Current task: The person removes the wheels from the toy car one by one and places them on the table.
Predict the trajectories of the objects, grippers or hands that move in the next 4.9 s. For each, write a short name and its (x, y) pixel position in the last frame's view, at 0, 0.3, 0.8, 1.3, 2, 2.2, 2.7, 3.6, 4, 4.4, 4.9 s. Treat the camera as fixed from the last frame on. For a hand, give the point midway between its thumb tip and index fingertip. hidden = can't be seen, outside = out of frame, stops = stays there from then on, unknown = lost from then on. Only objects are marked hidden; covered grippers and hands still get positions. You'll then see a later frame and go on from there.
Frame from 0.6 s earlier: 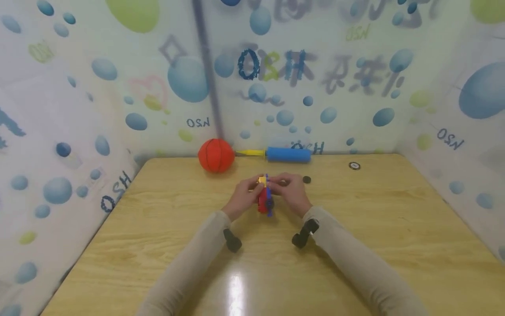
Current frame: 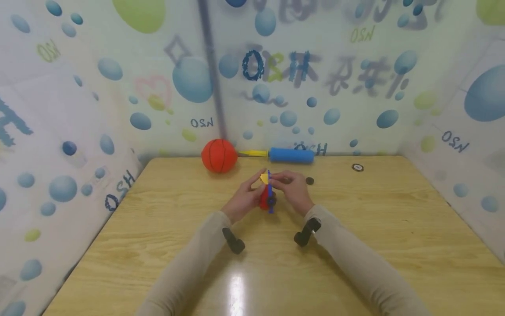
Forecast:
black toy wheel: (272, 201) (271, 201) (268, 200) (266, 198) (265, 196) (265, 197) (266, 196) (267, 200) (268, 191) stops
right hand: (266, 179) (268, 177) (270, 183) (263, 193) (259, 196) (259, 197) (258, 198) (259, 202) (260, 193) (263, 193) (265, 193)

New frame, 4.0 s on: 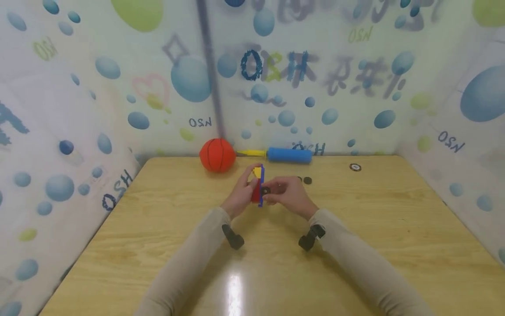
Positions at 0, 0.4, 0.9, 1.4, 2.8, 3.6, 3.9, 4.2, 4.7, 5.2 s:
red, yellow and blue toy car: (258, 186) (259, 188) (261, 189) (258, 190) (258, 195) (260, 194) (260, 195) (259, 195) (260, 196) (263, 197)
black toy wheel: (266, 190) (266, 192) (268, 191) (280, 187) (313, 177) (320, 181) (319, 181) (317, 181) hidden hidden
left hand: (255, 171) (256, 173) (258, 175) (255, 176) (256, 183) (258, 183) (260, 184) (260, 184) (261, 185) (265, 187)
right hand: (258, 193) (261, 193) (263, 192) (276, 188) (309, 177) (317, 182) (317, 183) (315, 182) (303, 179) (278, 186)

